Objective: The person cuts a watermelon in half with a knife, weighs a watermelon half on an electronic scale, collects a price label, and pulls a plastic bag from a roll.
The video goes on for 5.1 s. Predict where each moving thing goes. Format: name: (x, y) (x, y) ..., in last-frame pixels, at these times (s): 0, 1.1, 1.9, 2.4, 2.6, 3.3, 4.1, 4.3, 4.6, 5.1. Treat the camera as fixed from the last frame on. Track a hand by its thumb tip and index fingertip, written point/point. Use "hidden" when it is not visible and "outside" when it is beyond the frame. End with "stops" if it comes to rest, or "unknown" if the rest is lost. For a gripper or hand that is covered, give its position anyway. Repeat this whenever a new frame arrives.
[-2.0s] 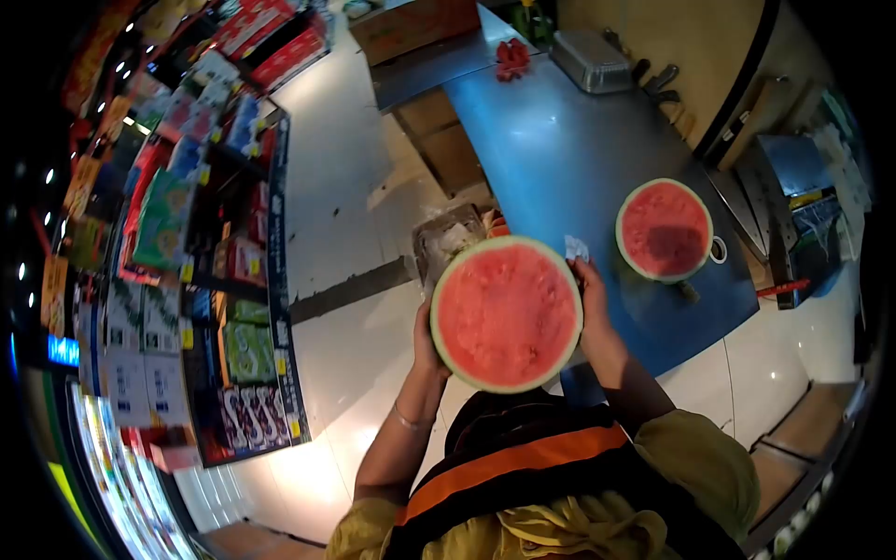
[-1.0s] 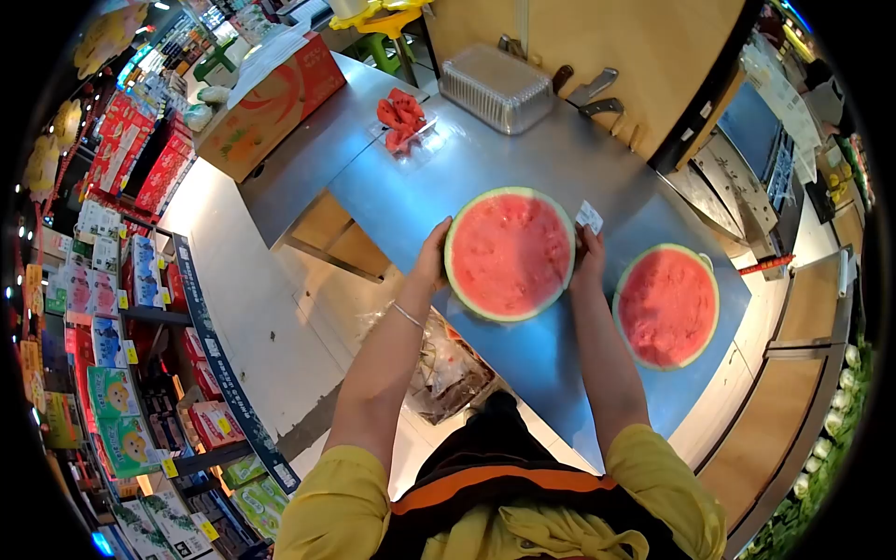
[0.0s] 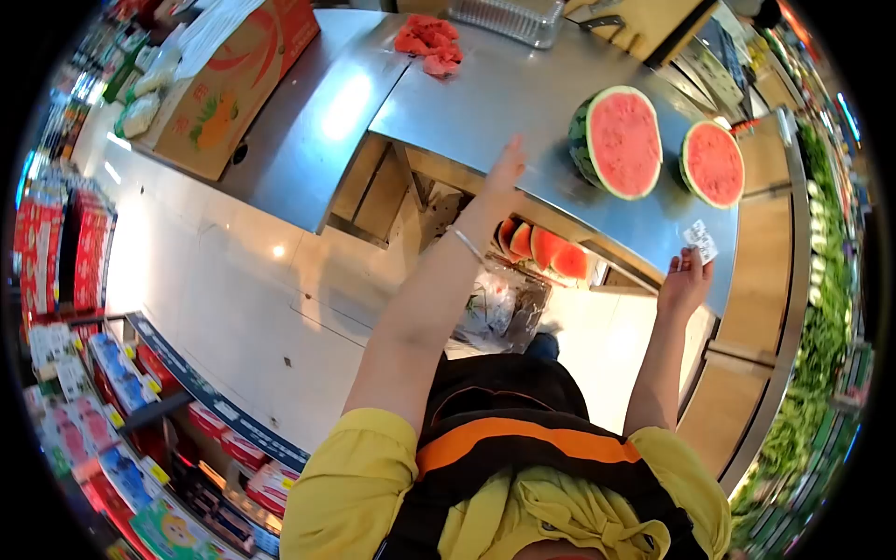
white price label: (700, 241) (591, 443) (595, 402) (550, 38) (519, 10) outside (556, 12) (551, 9) outside (556, 22)
left hand: (511, 137)/(517, 140) (371, 228)/(376, 232) (332, 9)/(336, 16) outside outside outside outside outside unknown
right hand: (697, 250)/(702, 243) (584, 446)/(590, 446) (588, 405)/(595, 405) (548, 32)/(559, 26) outside outside (554, 8)/(560, 7) (547, 7)/(551, 5) outside (553, 12)/(557, 12)

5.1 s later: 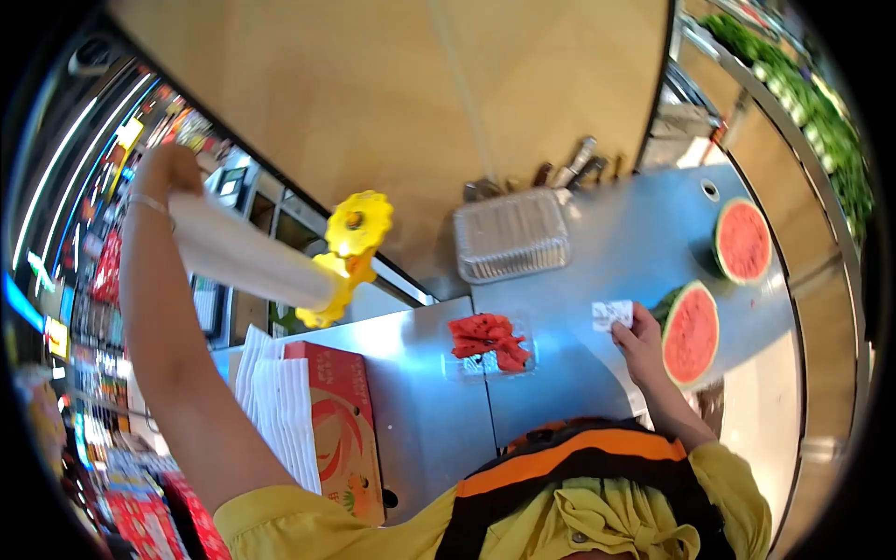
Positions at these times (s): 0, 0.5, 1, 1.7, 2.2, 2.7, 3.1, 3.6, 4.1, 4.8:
white price label: (612, 315) (537, 308) (310, 332) (275, 392) (265, 364) (265, 364) (265, 364) (265, 364) hidden hidden
translucent plastic bag: hidden (236, 344) (234, 390) (251, 434) (267, 417) (291, 357) (258, 377) stops
left hand: (192, 198)/(187, 184) (187, 406)/(189, 402) (172, 492)/(177, 487) outside (200, 517)/(173, 499) (286, 476)/(269, 473) (413, 459)/(406, 449) (624, 347)/(634, 352) (593, 397)/(604, 391) (533, 538)/(537, 533)
right hand: (614, 324)/(614, 317) (542, 317)/(535, 306) (300, 352)/(292, 344) (275, 409)/(287, 407) (151, 287)/(130, 274) (163, 290)/(141, 291) (708, 235)/(703, 223) (735, 346)/(712, 344) (656, 428)/(653, 407) (611, 408)/(610, 405)

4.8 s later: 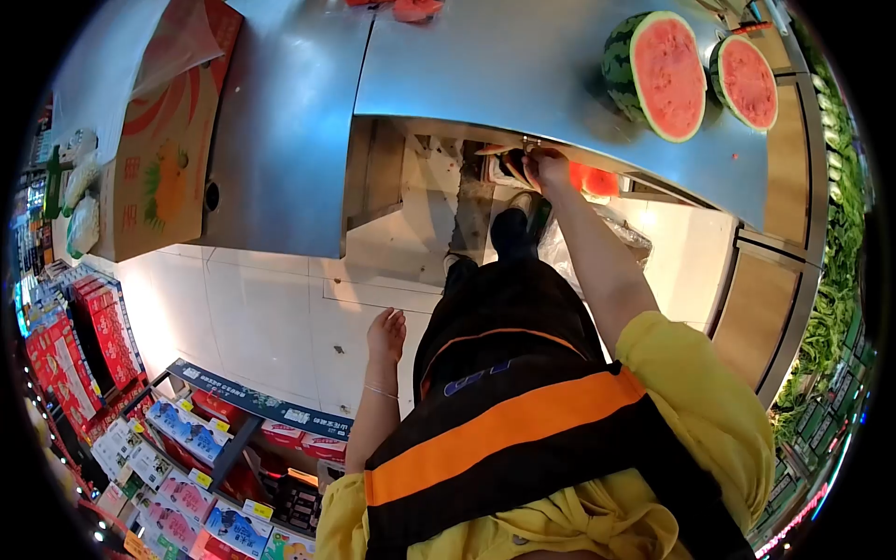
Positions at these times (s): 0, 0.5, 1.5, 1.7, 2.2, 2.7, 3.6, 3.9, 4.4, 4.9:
wooden drawer: (511, 137) (518, 198) (508, 223) (504, 216) (504, 228) (520, 224) (564, 155) stops
left hand: (384, 311)/(391, 306) (420, 243)/(420, 235) (484, 270)/(473, 261) (482, 271)/(474, 261) (478, 262)/(472, 249) (508, 318)/(504, 297) (595, 225)/(589, 232) (653, 371)/(650, 360) (605, 358)/(600, 348) (689, 314)/(684, 305)
right hand: (532, 152)/(532, 148) (512, 271)/(510, 270) (559, 182)/(575, 170) (570, 141)/(585, 128) (564, 172)/(569, 148) (643, 287)/(648, 281) (636, 393)/(634, 389) (630, 397)/(627, 396) (632, 391)/(633, 391) (681, 374)/(680, 370)

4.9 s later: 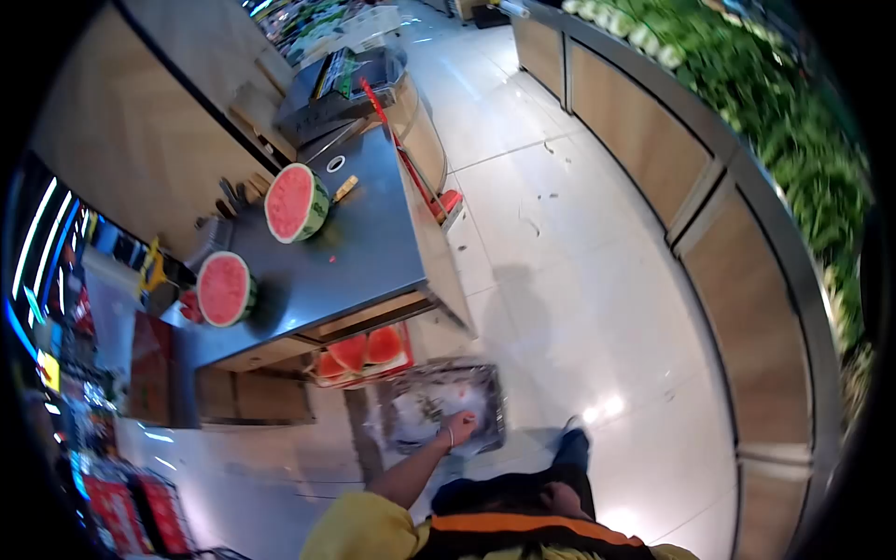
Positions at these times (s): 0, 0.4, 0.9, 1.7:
left hand: (481, 423)/(478, 415) (530, 474)/(530, 472) (495, 478)/(499, 473) (481, 445)/(485, 439)
right hand: (543, 494)/(546, 489) (569, 482)/(570, 476) (510, 439)/(511, 438) (387, 249)/(386, 241)

